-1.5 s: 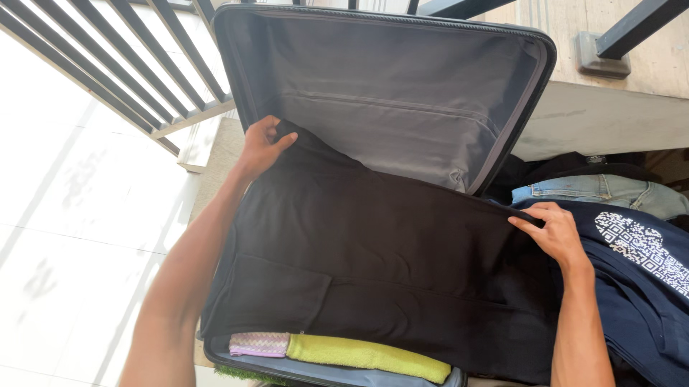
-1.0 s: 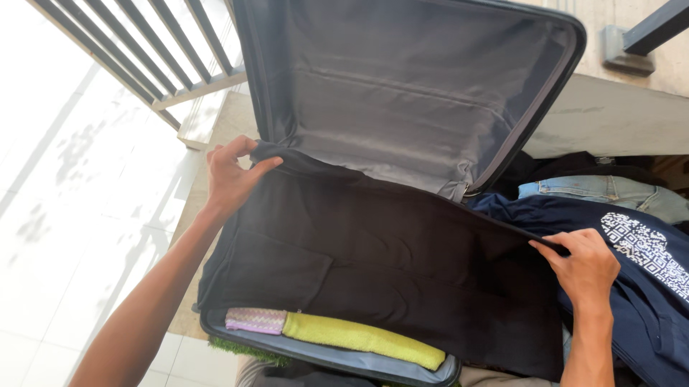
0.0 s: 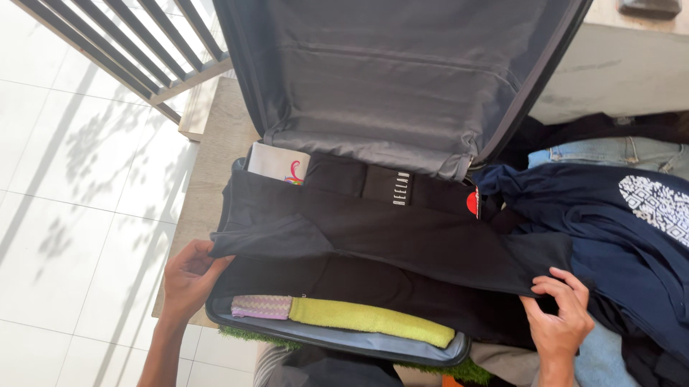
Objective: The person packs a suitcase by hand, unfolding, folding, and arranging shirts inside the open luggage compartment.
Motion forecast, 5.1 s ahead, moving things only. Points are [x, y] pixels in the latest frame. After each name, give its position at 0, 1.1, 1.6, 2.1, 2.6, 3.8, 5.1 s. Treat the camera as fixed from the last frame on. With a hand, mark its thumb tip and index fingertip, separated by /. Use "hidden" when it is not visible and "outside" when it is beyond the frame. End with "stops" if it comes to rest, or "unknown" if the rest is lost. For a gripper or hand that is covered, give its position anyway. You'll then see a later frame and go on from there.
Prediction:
black T-shirt: [388, 249] [378, 257] [377, 257] [383, 259] [392, 234] [394, 233] [395, 229]
left hand: [230, 257]/[226, 252] [246, 280]/[235, 260] [236, 191]/[221, 168] [220, 188]/[215, 181] [232, 149]/[228, 145] [276, 160]/[277, 154] [276, 150]/[277, 143]
right hand: [523, 289]/[536, 292] [509, 309]/[527, 295] [527, 242]/[523, 232] [548, 238]/[556, 233] [549, 204]/[553, 199] [551, 214]/[555, 215] [553, 210]/[569, 189]

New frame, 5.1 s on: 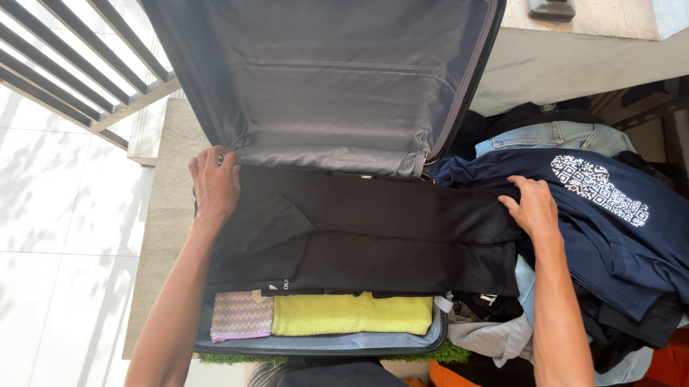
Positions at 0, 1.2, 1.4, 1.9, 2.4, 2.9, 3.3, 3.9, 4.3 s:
black T-shirt: [364, 232] [350, 232] [348, 233] [354, 235] [356, 237] [357, 247] [355, 235] [367, 230] [359, 226]
left hand: [239, 169]/[240, 161] [198, 276]/[187, 268] [194, 274]/[189, 270] [184, 270]/[190, 266] [182, 273]/[190, 271] [213, 241]/[209, 231] [247, 183]/[243, 174] [241, 164]/[240, 164] [238, 175]/[229, 153]
right hand: [500, 198]/[510, 178] [500, 283]/[506, 284] [505, 285]/[510, 291] [531, 289]/[534, 288] [541, 296]/[545, 294] [529, 248]/[532, 246] [472, 214]/[474, 206] [493, 179]/[495, 175] [489, 191]/[493, 174]

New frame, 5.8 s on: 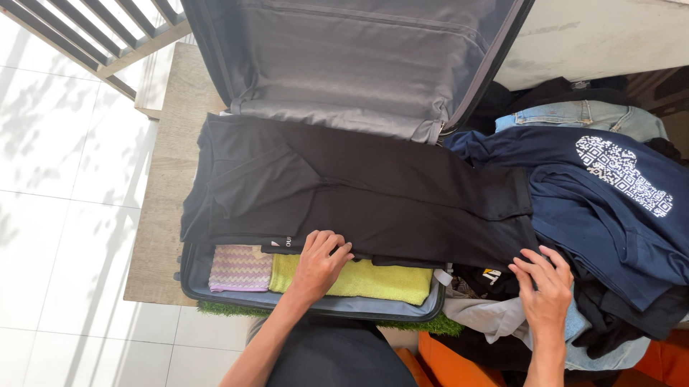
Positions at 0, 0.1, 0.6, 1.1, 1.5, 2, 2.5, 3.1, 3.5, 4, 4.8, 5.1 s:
black T-shirt: [361, 193] [363, 192] [359, 193] [359, 194] [357, 191] [352, 195] [353, 199] [361, 206] [365, 210] [363, 204] [365, 193] [365, 191]
left hand: [350, 256]/[349, 246] [349, 257]/[350, 246] [312, 209]/[294, 177] [312, 212]/[300, 180] [277, 189]/[264, 168] [257, 211]/[252, 201] [241, 256]/[249, 244] [242, 170]/[226, 148] [247, 173]/[248, 161] [253, 190]/[238, 163] [316, 178]/[298, 146] [316, 176]/[297, 144]
right hand: [514, 265]/[518, 260] [513, 264]/[521, 260] [520, 191]/[539, 198] [505, 205]/[536, 220] [503, 201]/[530, 209] [501, 169]/[509, 169] [301, 226]/[297, 188] [316, 171]/[318, 154] [323, 183]/[317, 167] [319, 192]/[320, 170] [427, 253]/[424, 240] [490, 262]/[482, 263]

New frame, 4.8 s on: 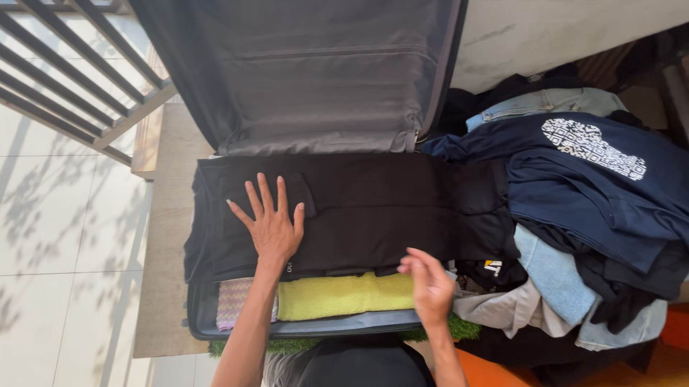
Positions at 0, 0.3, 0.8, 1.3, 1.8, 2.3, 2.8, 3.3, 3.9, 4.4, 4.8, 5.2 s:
left hand: [300, 205]/[279, 179] [299, 204]/[278, 177] [298, 204]/[279, 179] [442, 219]/[446, 208] [495, 206]/[492, 203] [501, 207]/[515, 201] [504, 206]/[499, 203] [503, 201]/[501, 202] [507, 227]/[515, 197] [504, 239]/[512, 195] [523, 227]/[513, 185] [546, 268]/[551, 219]
right hand: [416, 261]/[411, 249] [481, 262]/[474, 265] [489, 246]/[484, 256] [511, 252]/[510, 259] [504, 255]/[506, 253] [507, 253]/[512, 252] [509, 259]/[514, 260] [492, 244]/[506, 252] [516, 246]/[509, 235] [525, 239]/[511, 242] [523, 234]/[506, 211] [501, 203]/[483, 182]

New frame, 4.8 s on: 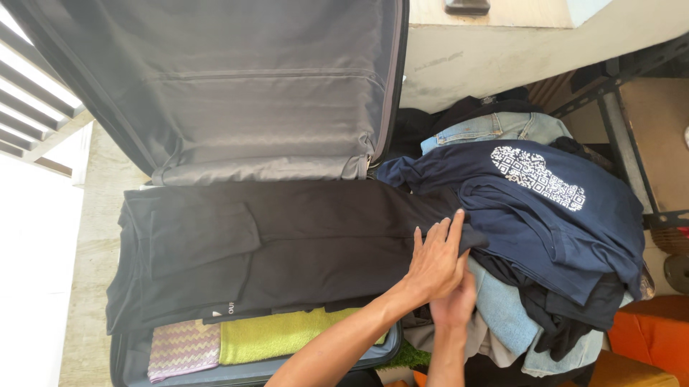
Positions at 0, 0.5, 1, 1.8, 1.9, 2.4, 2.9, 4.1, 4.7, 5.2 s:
black T-shirt: [294, 245] [301, 245] [301, 248] [265, 248] [267, 249] [271, 251] [273, 250] [267, 248] [272, 243] [275, 244]
left hand: [467, 253]/[458, 211] [487, 297]/[492, 247] [479, 256]/[469, 214] [409, 220]/[381, 192] [395, 221]/[366, 191] [402, 235]/[386, 198] [402, 242]/[391, 195] [393, 239]/[388, 194] [399, 240]/[391, 191] [390, 243]/[385, 194]
right hand: [468, 260]/[453, 235] [445, 231]/[429, 207] [461, 227]/[444, 204] [410, 224]/[400, 198] [405, 221]/[400, 199] [413, 238]/[404, 237] [416, 238]/[408, 230] [392, 273]/[407, 237] [405, 243]/[399, 236] [407, 256]/[405, 232]

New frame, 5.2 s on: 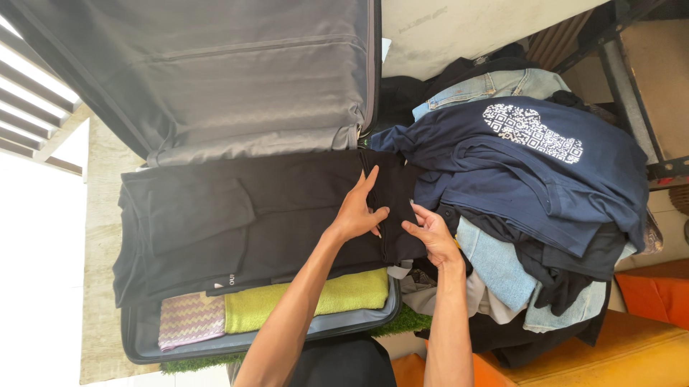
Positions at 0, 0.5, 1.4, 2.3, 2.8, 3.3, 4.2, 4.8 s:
black T-shirt: [271, 220] [274, 225] [277, 227] [253, 228] [248, 230] [246, 227] stops
left hand: [384, 212]/[376, 164] [395, 217]/[394, 170] [365, 233]/[373, 200] [330, 174]/[354, 178] [328, 174]/[345, 176] [329, 188]/[312, 168] [318, 180]/[313, 159] [322, 189]/[306, 168]
right hand: [403, 225]/[401, 203] [421, 201]/[400, 206] [408, 220]/[412, 192] [346, 272]/[350, 241] [365, 270]/[350, 245] [365, 273]/[353, 255] [354, 275]/[345, 261] [340, 281]/[342, 261]

